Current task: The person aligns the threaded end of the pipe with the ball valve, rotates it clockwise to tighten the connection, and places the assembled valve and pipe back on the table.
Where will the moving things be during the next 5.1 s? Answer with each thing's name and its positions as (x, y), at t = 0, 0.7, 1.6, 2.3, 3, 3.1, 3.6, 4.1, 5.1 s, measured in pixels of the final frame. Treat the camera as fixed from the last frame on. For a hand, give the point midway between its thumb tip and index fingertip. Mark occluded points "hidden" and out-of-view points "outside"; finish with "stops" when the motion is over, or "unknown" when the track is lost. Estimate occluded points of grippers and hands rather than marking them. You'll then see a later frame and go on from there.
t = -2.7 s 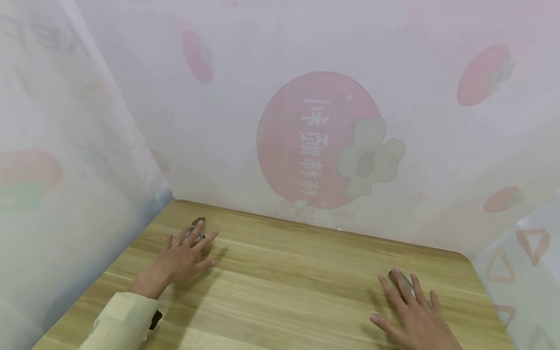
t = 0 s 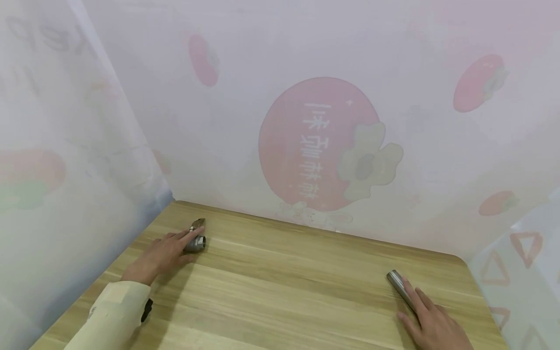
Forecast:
metal ball valve: (195, 239) (195, 240) (195, 241) (195, 242) (202, 241) (205, 242) (214, 239) (221, 238) (236, 236)
threaded steel pipe: (411, 300) (411, 300) (409, 300) (408, 295) (406, 288) (404, 287) (405, 283) (408, 280) (410, 274)
left hand: (191, 242) (189, 242) (189, 245) (191, 243) (199, 244) (201, 244) (210, 240) (216, 237) (232, 235)
right hand: (386, 291) (393, 296) (394, 298) (396, 291) (397, 287) (396, 287) (395, 283) (398, 279) (401, 270)

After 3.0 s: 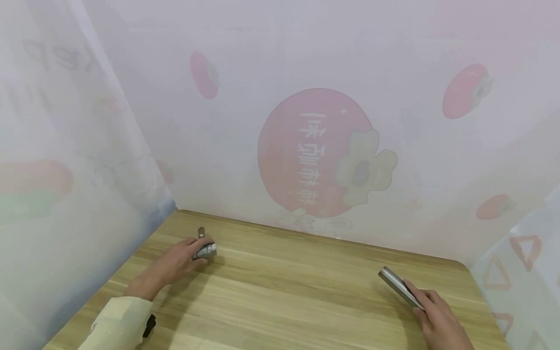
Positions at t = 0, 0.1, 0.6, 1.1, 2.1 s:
metal ball valve: (204, 248) (206, 249) (216, 246) (222, 245) (237, 242)
threaded steel pipe: (406, 293) (404, 292) (404, 288) (407, 285) (409, 279)
left hand: (201, 250) (202, 250) (211, 247) (217, 244) (232, 241)
right hand: (397, 293) (396, 293) (395, 288) (397, 284) (400, 275)

